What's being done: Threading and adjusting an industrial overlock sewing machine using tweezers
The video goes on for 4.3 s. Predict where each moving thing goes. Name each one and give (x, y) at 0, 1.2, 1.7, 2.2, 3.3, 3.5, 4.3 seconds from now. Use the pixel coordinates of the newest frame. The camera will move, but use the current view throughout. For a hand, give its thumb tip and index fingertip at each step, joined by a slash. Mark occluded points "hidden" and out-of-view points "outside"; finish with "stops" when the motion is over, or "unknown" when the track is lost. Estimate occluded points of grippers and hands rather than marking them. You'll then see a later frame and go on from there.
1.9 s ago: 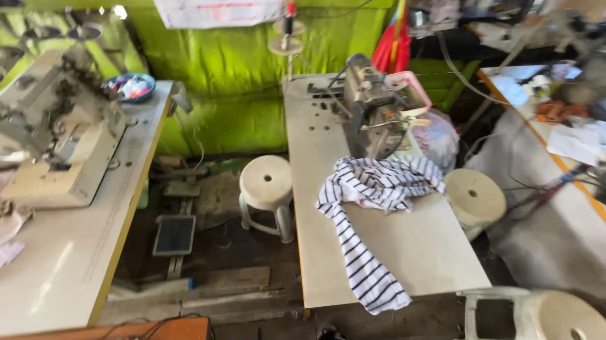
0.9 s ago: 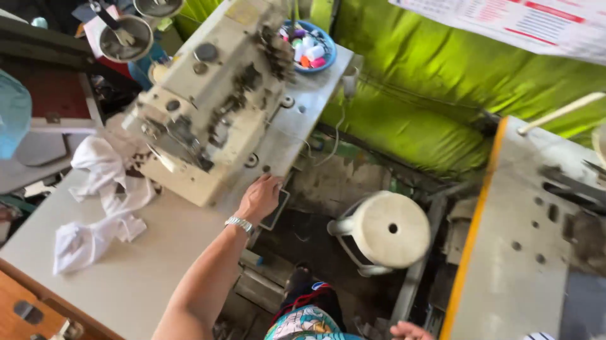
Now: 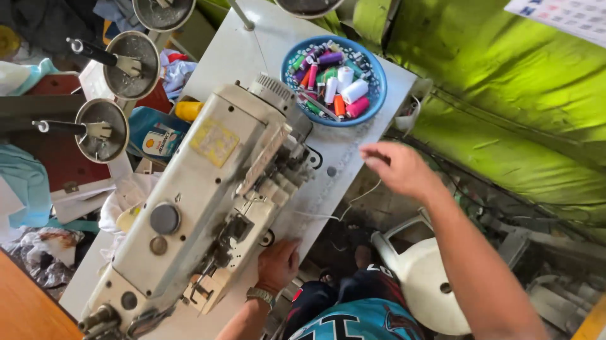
metal tweezers: (318, 106) (368, 197) outside outside outside outside hidden
right hand: (368, 159)/(360, 151) (380, 211)/(381, 214) outside outside outside outside outside

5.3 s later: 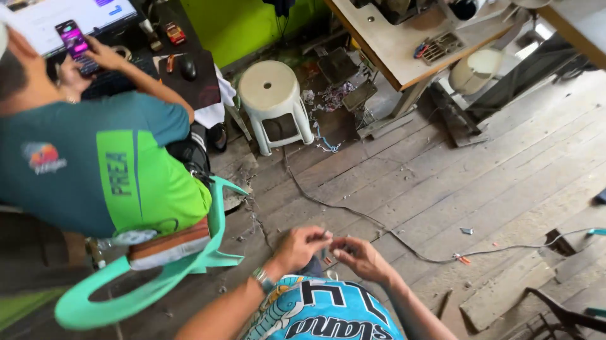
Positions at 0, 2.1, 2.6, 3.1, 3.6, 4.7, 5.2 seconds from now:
metal tweezers: hidden hidden (407, 72) outside outside outside outside
left hand: (330, 242)/(331, 240) outside outside outside outside outside outside

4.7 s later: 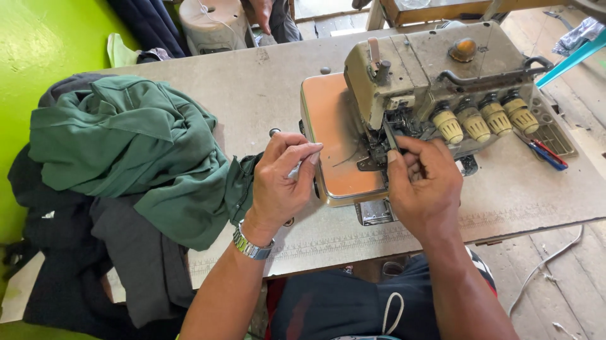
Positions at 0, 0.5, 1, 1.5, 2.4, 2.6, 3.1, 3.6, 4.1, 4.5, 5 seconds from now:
metal tweezers: (391, 140) (392, 156) (395, 155) (395, 150) (395, 150) (391, 149) (391, 143) (391, 149) (394, 144) (391, 145) (394, 141)
right hand: (400, 155)/(397, 140) (402, 174)/(397, 160) (408, 173)/(404, 160) (407, 167)/(403, 153) (406, 164)/(403, 151) (402, 165)/(400, 150) (398, 157)/(396, 142) (401, 166)/(399, 155) (405, 160)/(402, 148) stops

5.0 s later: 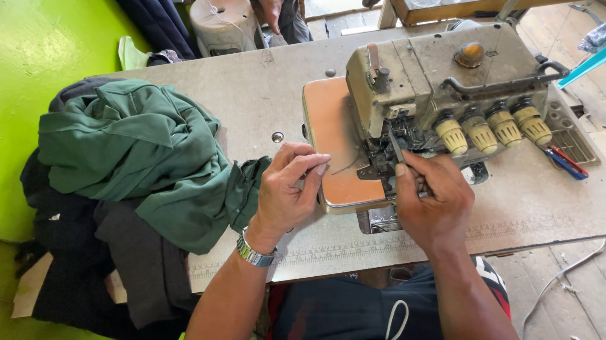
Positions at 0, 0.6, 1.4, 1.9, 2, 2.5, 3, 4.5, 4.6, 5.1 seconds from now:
metal tweezers: (396, 147) (393, 157) (429, 214) (438, 213) (453, 219) (459, 254) outside (598, 194) stops
red and blue thread snips: (565, 161) (565, 161) (565, 161) (565, 161) (565, 161) (565, 161) (565, 161) (470, 224) (473, 220) (480, 191)
left hand: (323, 162)/(329, 158) (323, 164)/(329, 159) (390, 129)/(389, 139) (371, 202)/(370, 217) (381, 240)/(378, 253) (413, 239)/(433, 223) (425, 190)/(423, 203) (451, 202)/(437, 208) (451, 200)/(439, 206) (421, 206)/(423, 214)
right hand: (406, 165)/(404, 152) (402, 175)/(401, 164) (428, 226)/(431, 215) (428, 233)/(422, 224) (413, 232)/(400, 222) (418, 263)/(422, 269) (574, 190)/(565, 184) (443, 232)/(440, 229) (444, 227)/(438, 228) (490, 196)/(475, 174)

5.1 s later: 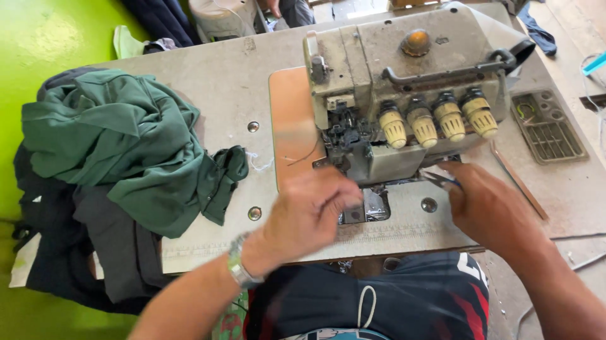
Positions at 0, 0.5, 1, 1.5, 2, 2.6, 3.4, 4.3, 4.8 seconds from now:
metal tweezers: (519, 181) (498, 160) (501, 165) (485, 192) (312, 181) (292, 177) (284, 209) (229, 193) (229, 183)
red and blue thread snips: (442, 180) (466, 190) (466, 190) (466, 190) (466, 190) (466, 190) (466, 190) hidden hidden
left hand: (354, 193)/(358, 201) (343, 197)/(345, 206) (323, 172)/(328, 175) (332, 157)/(334, 161) (328, 161)/(330, 167) (332, 165)/(333, 170) (314, 152)/(321, 158) (278, 163)/(289, 152) (278, 164)/(291, 159)
right hand: (456, 186)/(444, 163) (499, 177)/(505, 157) (519, 180)/(523, 173) (506, 208)/(500, 207) (388, 192)/(374, 180) (380, 191)/(367, 181) (386, 211)/(390, 187) (372, 155)/(370, 158) (372, 149)/(365, 154)

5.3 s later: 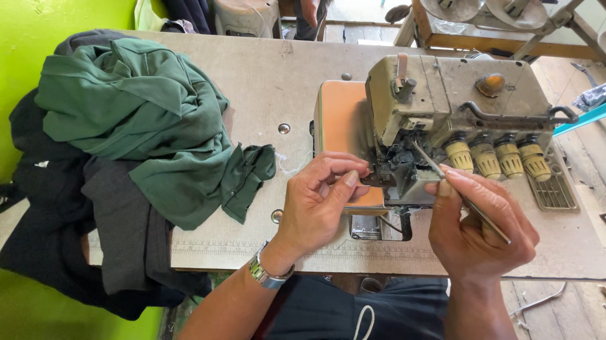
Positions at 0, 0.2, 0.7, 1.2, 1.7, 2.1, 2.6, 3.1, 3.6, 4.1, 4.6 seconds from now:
metal tweezers: (457, 190) (457, 190) (452, 187) (451, 188) (440, 182) (452, 183) (449, 195) (446, 194) (444, 194) (441, 190) (453, 192)
right hand: (454, 173)/(451, 179) (453, 172)/(449, 179) (446, 169)/(443, 174) (444, 173)/(445, 175) (434, 164)/(429, 169) (442, 169)/(442, 173) (441, 179)/(442, 181) (438, 177)/(439, 181) (436, 178)/(435, 182) (434, 174)/(433, 179) (443, 174)/(444, 180)

